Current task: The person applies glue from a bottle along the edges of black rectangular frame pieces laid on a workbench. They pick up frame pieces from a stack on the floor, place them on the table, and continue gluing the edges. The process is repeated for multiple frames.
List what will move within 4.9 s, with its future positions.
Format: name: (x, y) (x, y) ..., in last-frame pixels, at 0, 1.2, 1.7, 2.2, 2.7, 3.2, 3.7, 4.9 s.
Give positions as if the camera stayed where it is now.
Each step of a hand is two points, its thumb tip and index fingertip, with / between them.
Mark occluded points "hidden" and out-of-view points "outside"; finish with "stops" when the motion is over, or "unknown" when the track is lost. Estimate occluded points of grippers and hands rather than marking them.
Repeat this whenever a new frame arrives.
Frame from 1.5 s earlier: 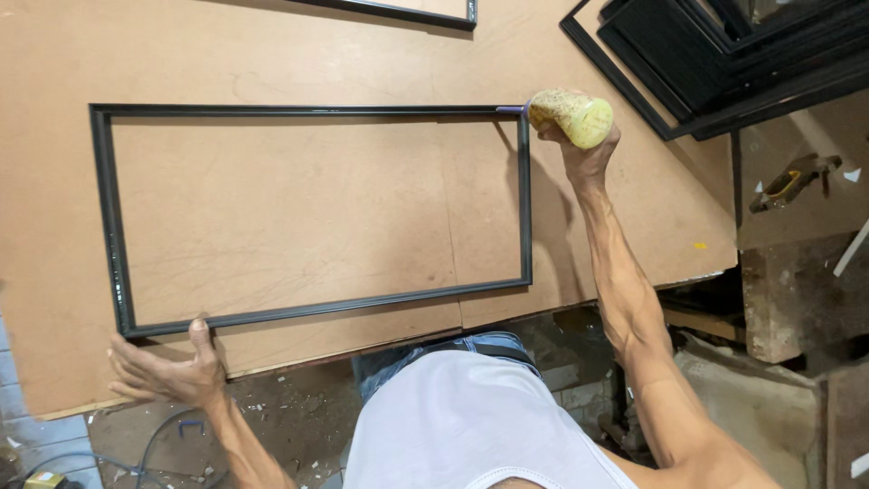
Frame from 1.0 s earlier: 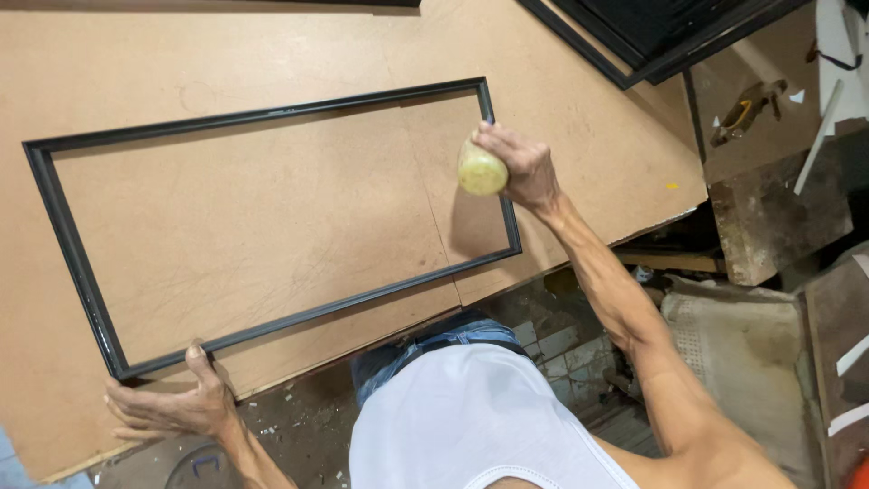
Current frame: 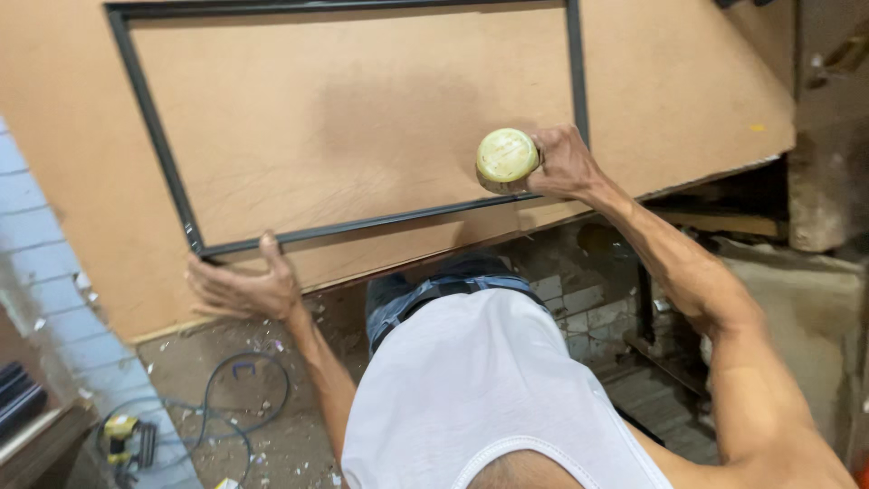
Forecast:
yellowish glue bottle with purple nozzle: (506, 159) (529, 159) (722, 119) (696, 139) (721, 205) (748, 247) (774, 149) (590, 47)
black rectangular frame: (367, 115) (381, 108) (404, 89) outside outside stops
black rectangular frame: outside outside outside outside outside outside (363, 116) (325, 80)
left hand: (266, 231)/(186, 257) (304, 235)/(198, 254) (379, 207)/(364, 192) (309, 41)/(297, 34) outside outside (445, 229)/(443, 201) (423, 193)/(412, 182)
right hand: (507, 181)/(504, 146) (516, 173)/(519, 153) (708, 125)/(710, 111) (702, 141)/(688, 120) (732, 210)/(719, 187) (753, 255)/(748, 227) (774, 159)/(761, 135) (581, 63)/(560, 33)

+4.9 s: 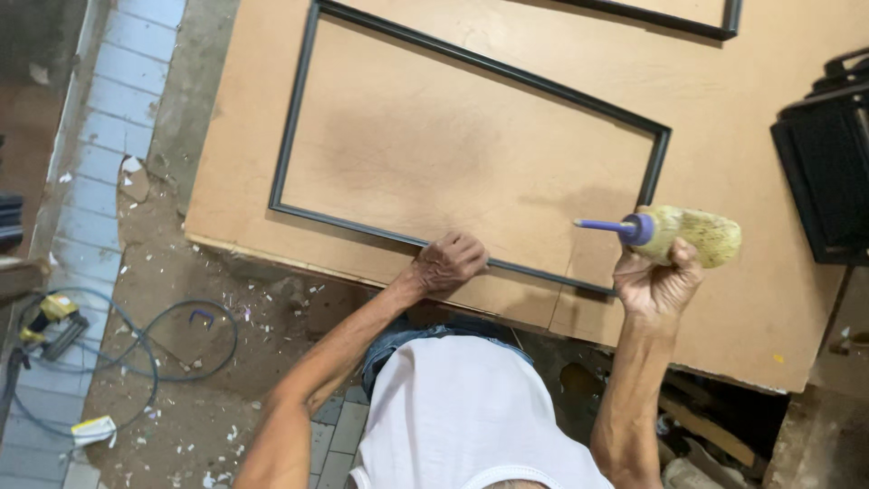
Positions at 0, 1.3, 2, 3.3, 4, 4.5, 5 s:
yellowish glue bottle with purple nozzle: (683, 236) (382, 113) (392, 22) (669, 181) (612, 338) (559, 259) (279, 122)
black rectangular frame: (468, 149) (432, 156) (442, 162) (436, 185) (434, 166) (454, 169) (466, 173)
left hand: (484, 268)/(480, 255) (340, 220)/(276, 210) (343, 228)/(278, 215) (310, 229)/(243, 216) (310, 234)/(243, 219) (322, 222)/(255, 210) (299, 217)/(268, 190)
right hand: (671, 244)/(663, 214) (372, 135)/(372, 96) (372, 35)/outside (650, 174)/(684, 155) (599, 336)/(621, 308) (551, 276)/(556, 244) (296, 141)/(287, 124)

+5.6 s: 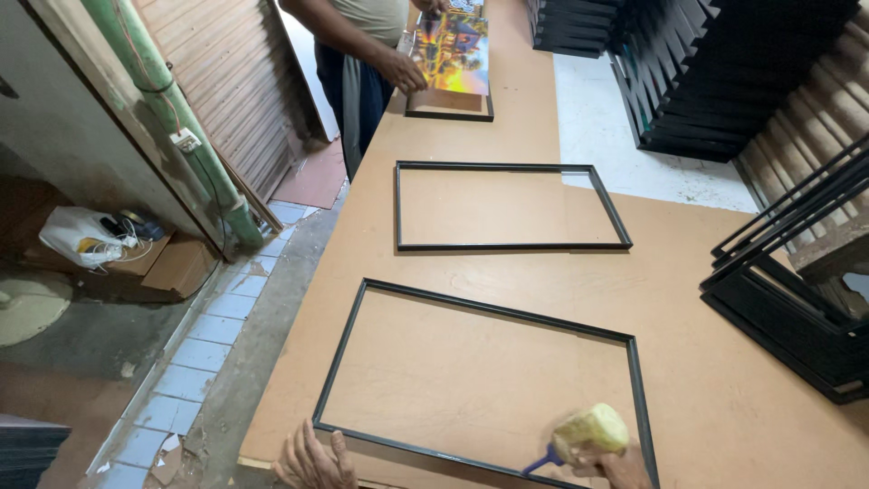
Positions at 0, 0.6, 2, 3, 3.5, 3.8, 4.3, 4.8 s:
yellowish glue bottle with purple nozzle: (587, 436) (750, 476) (683, 389) outside outside outside (714, 392) (463, 352)
black rectangular frame: (489, 394) (476, 382) (454, 267) stops
black rectangular frame: hidden hidden hidden hidden (772, 258) (502, 364) (462, 386) (455, 366)
left hand: (342, 428)/(307, 417) (461, 463)/(457, 445) (527, 370)/(517, 359) unknown
right hand: (583, 449)/(580, 430) (776, 476)/(729, 447) (708, 396)/(672, 374) outside outside outside (734, 401)/(701, 385) (455, 366)/(450, 337)

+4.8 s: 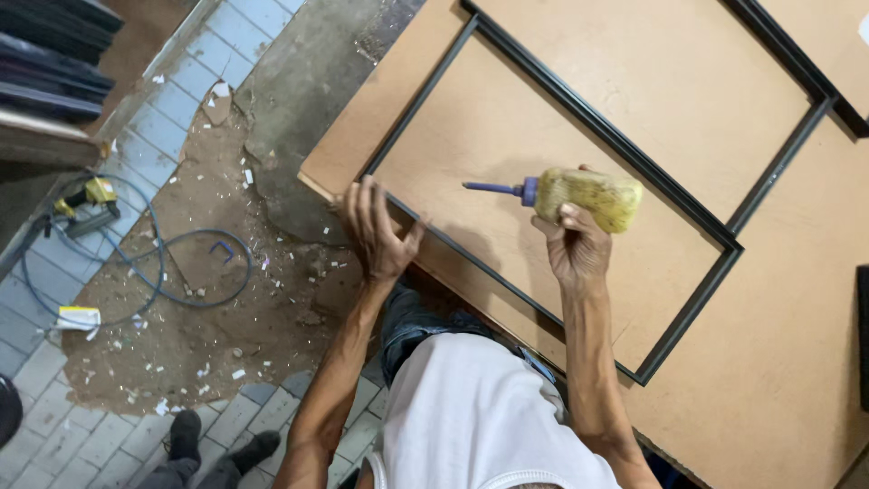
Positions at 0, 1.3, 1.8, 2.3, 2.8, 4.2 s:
yellowish glue bottle with purple nozzle: (584, 200) (545, 78) (534, 68) (656, 186) (772, 297) (618, 343)
black rectangular frame: (554, 201) (532, 184) (535, 186) (547, 201) (510, 209) (520, 209)
left hand: (442, 221)/(400, 185) (416, 225)/(366, 193) (412, 222)/(362, 190) (401, 215)/(348, 181) (381, 204)/(329, 170) (386, 213)/(339, 184)
right hand: (566, 211)/(578, 170) (528, 84)/(541, 60) (513, 69)/(543, 28) (628, 180)/(668, 158) (760, 282)/(782, 279) (606, 352)/(622, 325)

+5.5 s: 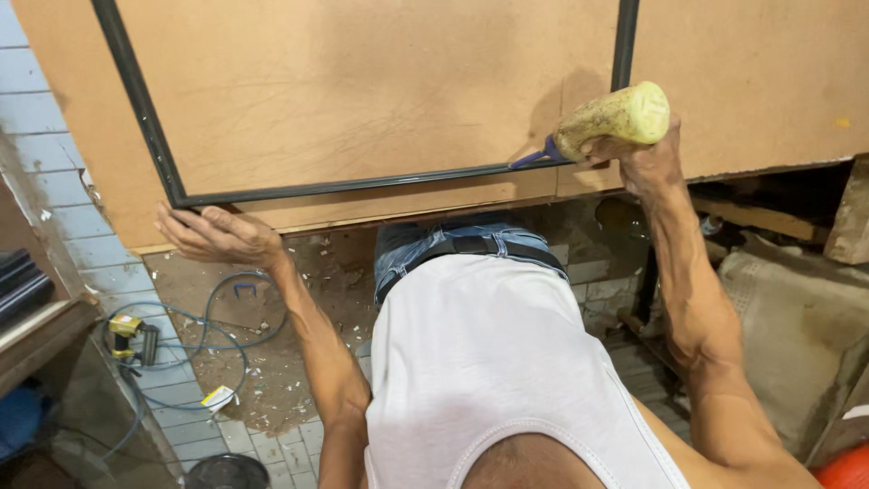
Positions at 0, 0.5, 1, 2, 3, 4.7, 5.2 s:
yellowish glue bottle with purple nozzle: (608, 124) (677, 118) (780, 93) outside (610, 26) (738, 156) (773, 192)
black rectangular frame: (367, 61) (349, 60) (384, 50) (386, 51) (380, 47) outside outside
left hand: (203, 208)/(160, 199) (187, 205)/(138, 205) (368, 191)/(358, 177) (385, 190)/(375, 176) (382, 196)/(375, 183) outside unknown
right hand: (597, 136)/(601, 110) (676, 140)/(670, 127) (781, 101)/(762, 75) outside (594, 35)/outside (736, 157)/(733, 136) (778, 189)/(772, 169)

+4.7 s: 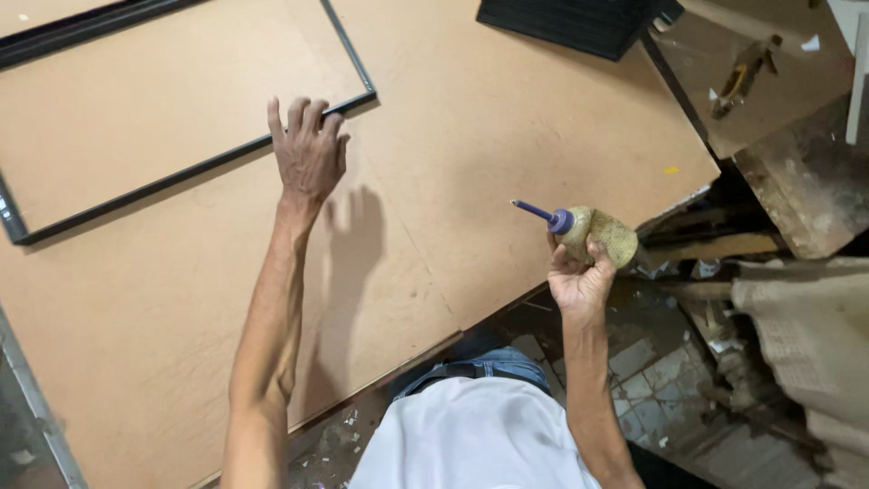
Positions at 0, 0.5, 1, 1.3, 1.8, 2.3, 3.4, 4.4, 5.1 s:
yellowish glue bottle with purple nozzle: (596, 236) (667, 242) (695, 243) (684, 215) (470, 168) (249, 282) (182, 234) (289, 200) (485, 138)
black rectangular frame: (163, 109) (227, 86) stops
black rectangular frame: hidden outside (432, 25) (319, 81) (343, 249) (333, 241) (345, 248) (346, 246) (341, 286)
right hand: (591, 239)/(585, 223) (665, 240)/(656, 224) (690, 247)/(685, 229) (676, 218)/(674, 210) (464, 182)/(463, 171) (258, 299)/(243, 284) (172, 251)/(161, 228) (282, 218)/(264, 181) (459, 143)/(473, 123)

